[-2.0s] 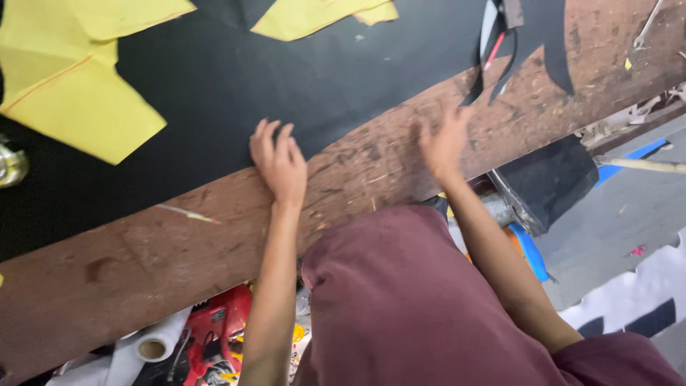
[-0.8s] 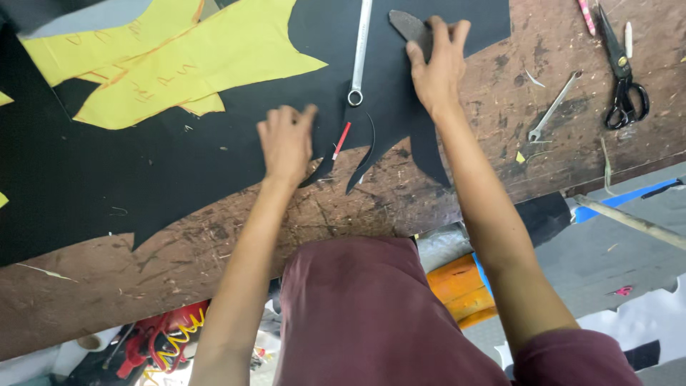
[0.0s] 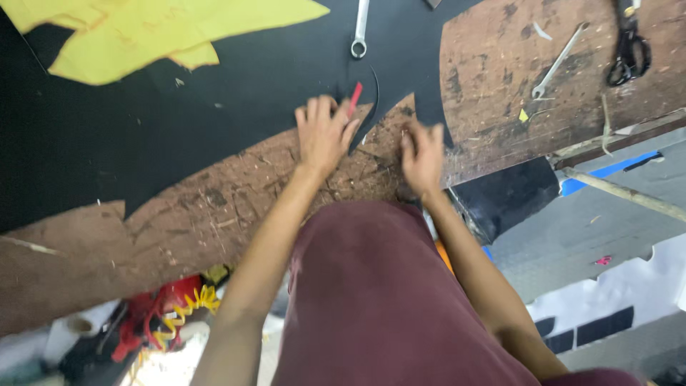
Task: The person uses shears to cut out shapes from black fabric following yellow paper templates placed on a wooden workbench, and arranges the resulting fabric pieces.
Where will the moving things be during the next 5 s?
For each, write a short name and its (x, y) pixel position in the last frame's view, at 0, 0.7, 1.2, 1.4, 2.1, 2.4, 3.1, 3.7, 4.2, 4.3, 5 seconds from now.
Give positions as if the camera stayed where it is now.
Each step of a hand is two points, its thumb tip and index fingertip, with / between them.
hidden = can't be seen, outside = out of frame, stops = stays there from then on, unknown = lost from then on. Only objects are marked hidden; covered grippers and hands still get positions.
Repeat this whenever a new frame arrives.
black-handled shears: (628, 41) (628, 41) (628, 41) (628, 41) (542, 58) (544, 56) (403, 151) (399, 146) (370, 152) (356, 158) (375, 156)
short red pencil: (355, 99) (210, 137) stops
thin black fabric strip: (359, 134) (359, 134) (359, 134) (359, 134) (237, 291) stops
forked black fabric offcut: (431, 113) (431, 113) (431, 113) (431, 113) (431, 113) (431, 113) (431, 113) (431, 113) (431, 113) (359, 134) (333, 153)
left hand: (354, 121)/(345, 100) (325, 91)/(310, 71) (279, 273)/(260, 262) (274, 261)/(245, 262) (299, 246)/(271, 246) (356, 189)/(317, 177) (371, 196)/(342, 178) (375, 198)/(346, 178) (376, 198)/(349, 177) (380, 200)/(354, 177) (345, 205)/(343, 207)
right hand: (407, 139)/(410, 124) (494, 126)/(498, 114) (574, 89)/(602, 58) (569, 88)/(582, 68) (559, 97)/(574, 77) (593, 84)/(587, 80) (455, 134)/(441, 126) (459, 128)/(435, 122) (432, 132)/(407, 129) (409, 136)/(387, 133) (429, 139)/(413, 134)

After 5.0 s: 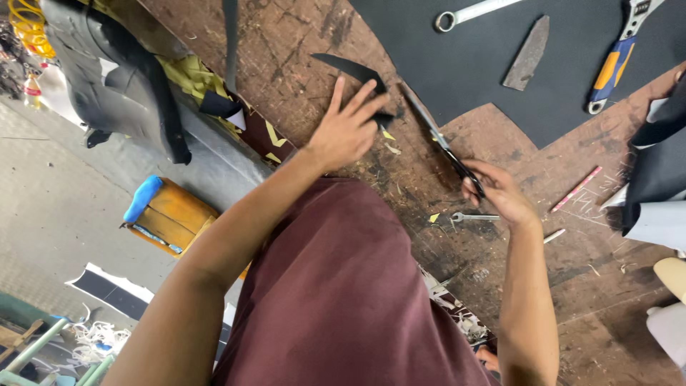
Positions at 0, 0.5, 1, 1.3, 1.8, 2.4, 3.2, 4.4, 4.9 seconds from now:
black-handled shears: (443, 144) (427, 130) outside outside outside outside outside outside outside
large black fabric sheet: (493, 59) (493, 59) (493, 59) (493, 59) (493, 59) outside outside outside outside
forked black fabric offcut: (367, 84) (165, 78) hidden hidden hidden hidden hidden hidden hidden
left hand: (372, 134)/(366, 132) (182, 97)/(166, 80) (84, 2)/outside outside outside outside outside outside outside
right hand: (466, 182)/(458, 165) (442, 170)/(437, 155) (371, 11)/outside outside (405, 3)/outside (421, 81)/(427, 87) (414, 89)/(414, 97) outside outside

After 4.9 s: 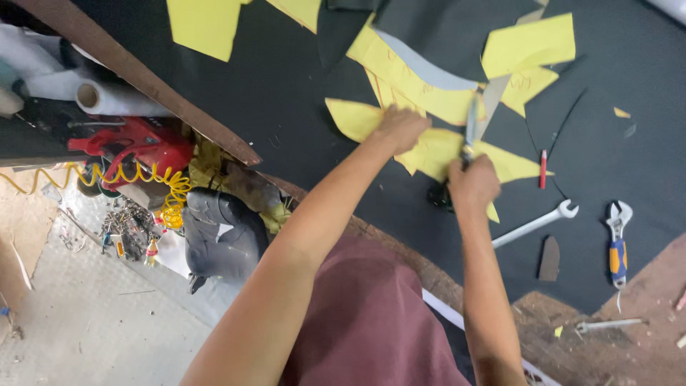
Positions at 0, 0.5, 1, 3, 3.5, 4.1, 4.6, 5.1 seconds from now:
black-handled shears: (465, 155) (507, 146) (587, 225) stops
large black fabric sheet: (332, 139) (332, 139) (332, 139) (332, 139) (357, 118) (367, 111) (445, 104) (445, 104)
long notched yellow template: (429, 145) (339, 163) (225, 208) hidden hidden hidden hidden hidden
left hand: (414, 141)/(425, 126) (329, 154)/(335, 112) (235, 187)/(235, 129) outside outside outside (418, 67)/(431, 54) outside
right hand: (459, 161)/(474, 168) (421, 168)/(451, 142) (246, 187)/(258, 154) (326, 130)/(336, 122) (334, 139)/(345, 124) (325, 151)/(333, 131) (421, 179)/(435, 166) (482, 156)/(500, 143)

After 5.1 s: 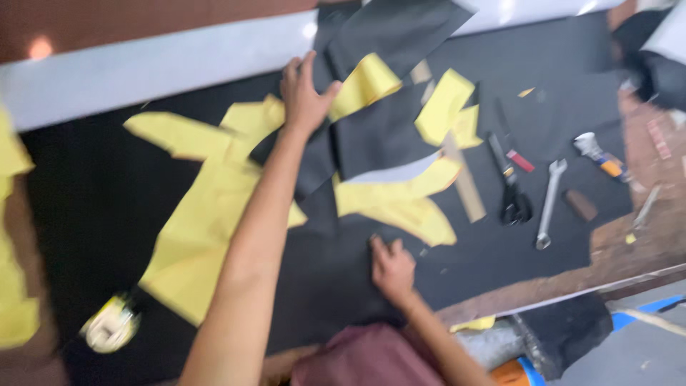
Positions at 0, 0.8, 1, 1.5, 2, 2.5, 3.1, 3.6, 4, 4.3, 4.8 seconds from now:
wide bent yellow template: (193, 241) (193, 241) (193, 241) (193, 241) (193, 241) (193, 241) (193, 241) (193, 241) (193, 241) (153, 262) (201, 313)
white-backed fabric roll: (204, 59) outside outside hidden hidden hidden outside hidden hidden hidden hidden
small black fabric scrap: hidden (307, 5) (307, 5) (307, 5) (307, 5) (307, 5) (243, 248) outside hidden hidden hidden
left hand: (338, 84)/(310, 48) (265, 10)/outside outside unknown
right hand: (376, 255)/(374, 237) (350, 225)/(352, 205) (350, 229)/(350, 209) (357, 240)/(354, 220) (362, 253)/(361, 238) (365, 265)/(367, 250) (357, 256)/(362, 242) (337, 258)/(339, 246) (337, 256)/(339, 244) (338, 255)/(341, 244) (231, 307)/(218, 298)

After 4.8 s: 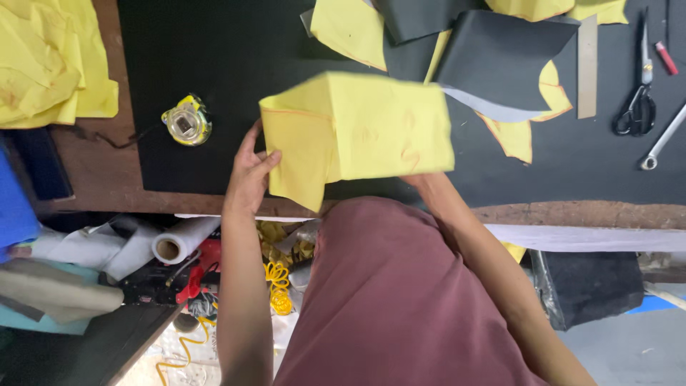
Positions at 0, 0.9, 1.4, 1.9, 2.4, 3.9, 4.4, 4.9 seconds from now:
wide bent yellow template: (348, 129) (248, 47) stops
long black fabric panel with chalk lettering: (502, 62) (502, 62) (551, 71) (568, 92) (455, 156) (432, 166) stops
long black fabric panel with white backing: (413, 19) (413, 19) (413, 19) (413, 19) (413, 19) outside outside outside
left hand: (280, 149)/(260, 115) (312, 100)/(300, 75) (461, 130)/(469, 106) (486, 92)/(480, 72) (365, 129)/(337, 109) outside unknown
right hand: (405, 118)/(388, 109) (482, 150)/(510, 133) (556, 118)/(579, 118) (551, 159)/(552, 148) (533, 192)/(542, 197) outside (592, 62)/(611, 46) (562, 20)/outside

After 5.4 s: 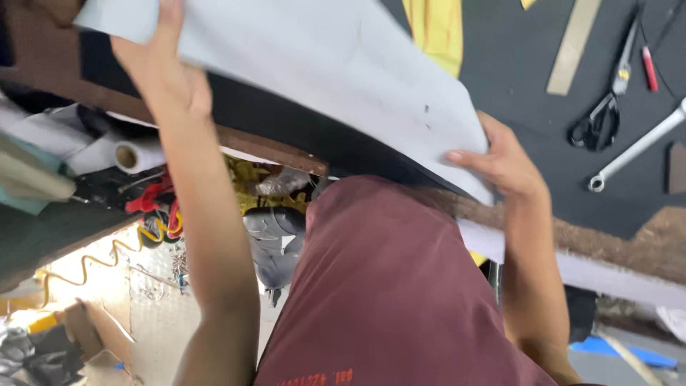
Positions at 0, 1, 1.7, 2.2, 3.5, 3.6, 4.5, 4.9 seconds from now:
long black fabric panel with chalk lettering: (367, 117) (367, 117) (399, 144) (422, 164) (475, 178) (492, 171) (544, 129) (551, 130)
long black fabric panel with white backing: (311, 75) (559, 187) (427, 136) (461, 154) (602, 116) (634, 99) outside outside
left hand: (174, 10)/outside (519, 190)/(526, 182) (298, 94)/(274, 71) (400, 148)/(411, 111) outside outside outside outside
right hand: (453, 160)/(452, 126) (639, 231)/(633, 156) (514, 151)/(528, 130) (501, 166)/(514, 144) (558, 168)/(559, 161) (578, 157)/(580, 147) (627, 142)/(634, 131) (670, 129)/(672, 109)

